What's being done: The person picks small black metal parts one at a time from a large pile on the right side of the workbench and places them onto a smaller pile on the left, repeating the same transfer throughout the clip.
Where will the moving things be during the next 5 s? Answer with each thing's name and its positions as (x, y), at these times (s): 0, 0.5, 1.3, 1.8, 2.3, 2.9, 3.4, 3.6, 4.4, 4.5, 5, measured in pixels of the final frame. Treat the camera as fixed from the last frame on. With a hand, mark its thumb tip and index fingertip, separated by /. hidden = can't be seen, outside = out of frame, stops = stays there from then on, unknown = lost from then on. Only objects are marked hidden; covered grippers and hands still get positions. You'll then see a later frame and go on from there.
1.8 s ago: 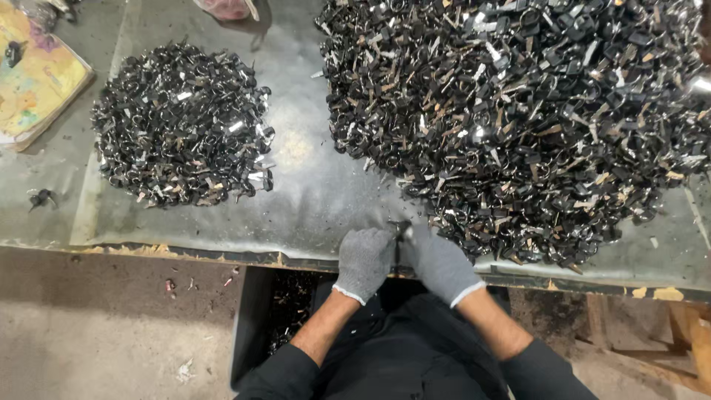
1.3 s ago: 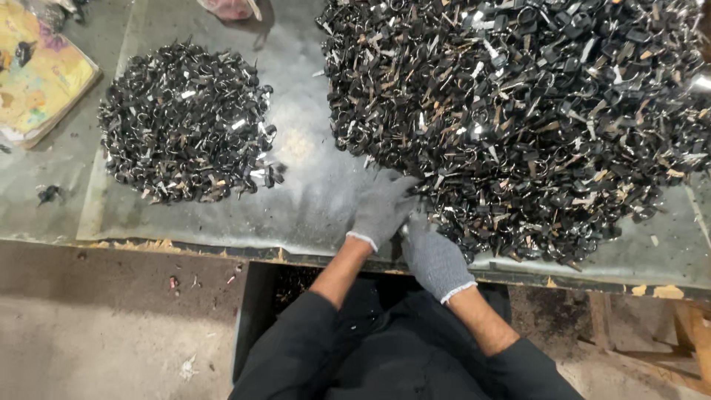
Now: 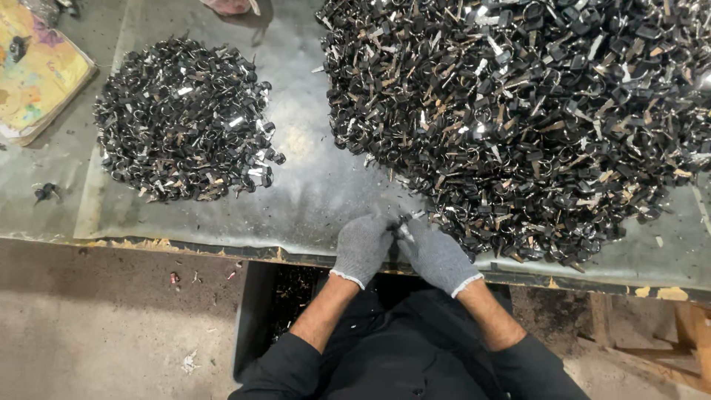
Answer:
small metal trimming knife: (405, 232) (402, 230) hidden hidden (412, 234) (407, 230) (409, 247) (397, 255) (403, 225) (396, 222) (398, 228)
left hand: (389, 234)/(391, 227) (392, 231)/(393, 226) (390, 229)/(391, 223) (384, 228)/(390, 210) (386, 237)/(383, 234) (389, 243)/(389, 238) (395, 246)/(404, 235) (400, 225)/(419, 207) (386, 231)/(390, 219) stops
right hand: (397, 245)/(408, 234) (407, 237)/(419, 231) (405, 234)/(411, 224) (405, 242)/(404, 234) (412, 243)/(416, 219) (412, 238)/(426, 223) (408, 256)/(411, 240) (395, 265)/(404, 251) (393, 232)/(399, 211) (399, 235)/(397, 203) (406, 237)/(413, 227)

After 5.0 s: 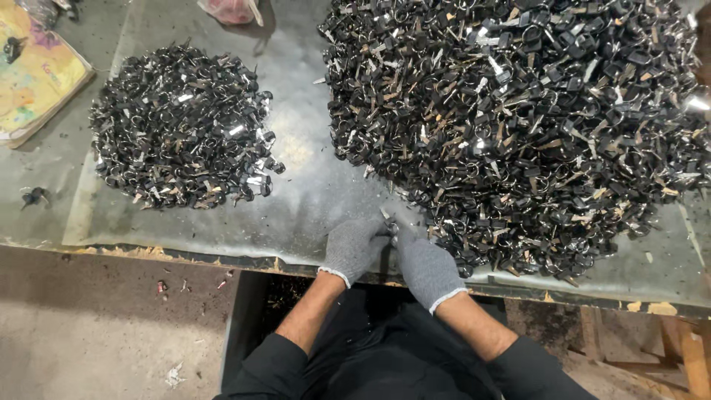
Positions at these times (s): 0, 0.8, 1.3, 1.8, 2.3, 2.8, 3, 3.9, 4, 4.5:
small metal trimming knife: (394, 239) hidden hidden (398, 237) hidden hidden hidden (409, 236) (406, 246) (402, 243)
left hand: (386, 240)/(384, 231) (380, 233)/(385, 219) (383, 241)/(383, 236) (383, 241)/(385, 235) (379, 245)/(390, 228) (382, 247)/(379, 245) (383, 249)/(378, 249) stops
right hand: (403, 248)/(409, 239) (385, 248)/(386, 239) (401, 249)/(407, 229) (390, 250)/(396, 241) (400, 249)/(404, 238) (403, 256)/(410, 229) (403, 255)/(406, 249) (402, 250)/(413, 239) (407, 256)/(416, 234) (400, 255)/(410, 244)

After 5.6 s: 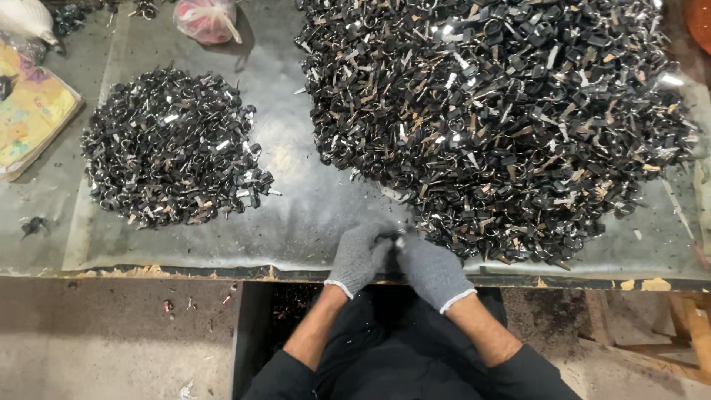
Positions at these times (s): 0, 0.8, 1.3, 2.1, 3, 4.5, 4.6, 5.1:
left hand: (390, 241)/(396, 227) (380, 247)/(386, 237) (373, 249)/(383, 226) (380, 248)/(376, 252) (382, 253)/(379, 254) (378, 244)/(379, 242) stops
right hand: (403, 257)/(406, 245) (404, 243)/(410, 231) (381, 255)/(385, 245) (396, 246)/(401, 215) (402, 253)/(414, 234) (403, 247)/(401, 240) (396, 245)/(405, 241) (396, 247)/(400, 236)

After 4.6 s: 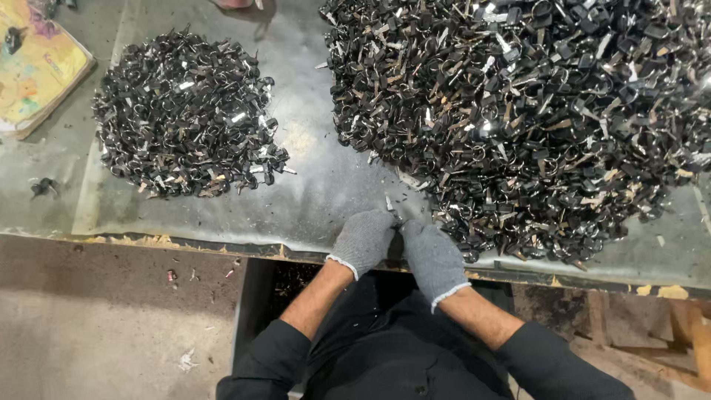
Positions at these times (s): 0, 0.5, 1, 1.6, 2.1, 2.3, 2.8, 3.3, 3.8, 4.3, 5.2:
small metal trimming knife: hidden hidden hidden (410, 241) (405, 230) (404, 229) (419, 227) (409, 219) (407, 222) (405, 224) (413, 225)
black-headed keys on ring: (392, 212) (402, 222) (399, 217) (403, 228) (398, 225) (319, 188) hidden hidden hidden hidden hidden
left hand: (392, 231)/(391, 228) (393, 231)/(395, 225) (384, 231)/(393, 213) (390, 237)/(386, 235) (393, 236)/(383, 239) (381, 192)/(373, 195) (405, 229)/(407, 215) (397, 228)/(402, 217) (397, 227)/(408, 209) (392, 226)/(408, 204) (394, 228)/(392, 224)
right hand: (408, 233)/(417, 229) (408, 235)/(413, 224) (401, 242)/(409, 239) (412, 249)/(419, 241) (406, 240)/(419, 224) (402, 236)/(405, 203) (415, 238)/(428, 218) (417, 236)/(420, 229) (420, 229)/(427, 206) (404, 230)/(413, 217) (410, 235)/(413, 221)

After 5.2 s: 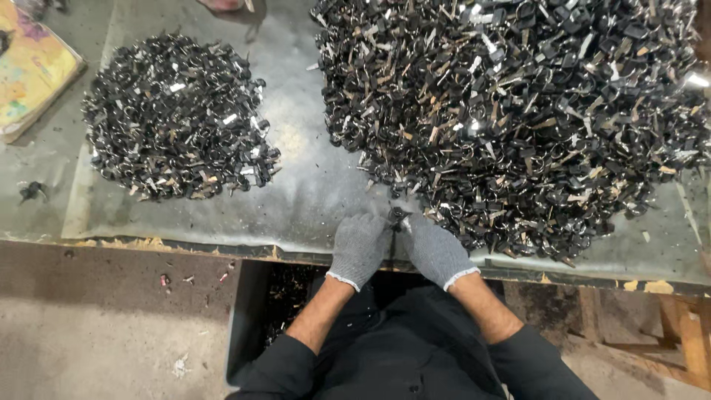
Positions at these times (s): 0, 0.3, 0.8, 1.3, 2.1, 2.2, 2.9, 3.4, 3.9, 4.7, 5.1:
left hand: (387, 228)/(385, 223) (391, 224)/(388, 212) (388, 227)/(389, 205) (384, 221)/(385, 216) (385, 223)/(390, 203) (386, 221)/(392, 197) (379, 226)/(382, 213) (377, 229)/(386, 217) (382, 228)/(389, 215) (396, 217)/(398, 208) (380, 223)/(386, 213)
right hand: (403, 234)/(406, 220) (403, 244)/(407, 227) (400, 240)/(405, 222) (396, 228)/(406, 225) (397, 232)/(406, 218) (405, 228)/(412, 204) (398, 224)/(410, 202) (392, 236)/(402, 231) (403, 230)/(410, 207) (406, 237)/(418, 208) (394, 233)/(405, 220)

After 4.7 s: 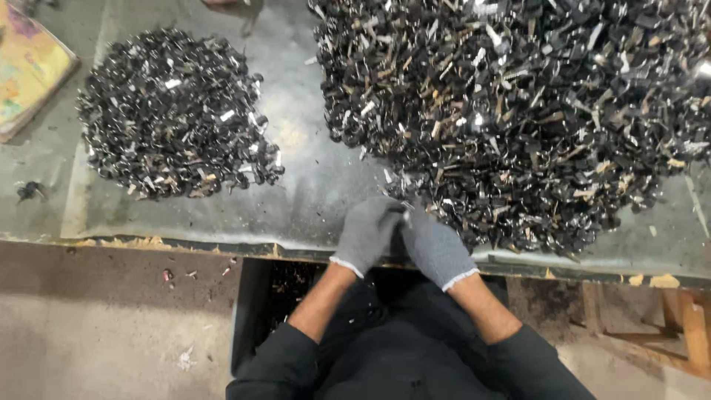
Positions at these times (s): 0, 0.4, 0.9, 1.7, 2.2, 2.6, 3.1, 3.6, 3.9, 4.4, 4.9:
small metal trimming knife: (407, 216) hidden hidden hidden hidden (405, 221) (402, 224) (400, 227) (390, 243) (397, 217) hidden
black-headed keys on ring: hidden hidden hidden hidden hidden hidden hidden hidden (408, 209) (393, 211) (394, 206)
left hand: (398, 214)/(399, 204) (381, 220)/(388, 210) (383, 220)/(382, 213) (383, 217)/(396, 196) (384, 218)/(391, 209) (383, 221)/(387, 210) (379, 217)/(377, 214) (387, 235)/(379, 227) (395, 215)/(412, 201) (383, 217)/(395, 205) (378, 221)/(391, 204)
right hand: (408, 232)/(419, 204) (396, 229)/(407, 216) (408, 221)/(410, 213) (401, 215)/(408, 208) (398, 221)/(409, 215) (405, 234)/(412, 198) (401, 225)/(408, 214) (396, 237)/(401, 231) (393, 255)/(398, 238) (406, 225)/(413, 217) (397, 231)/(405, 218)

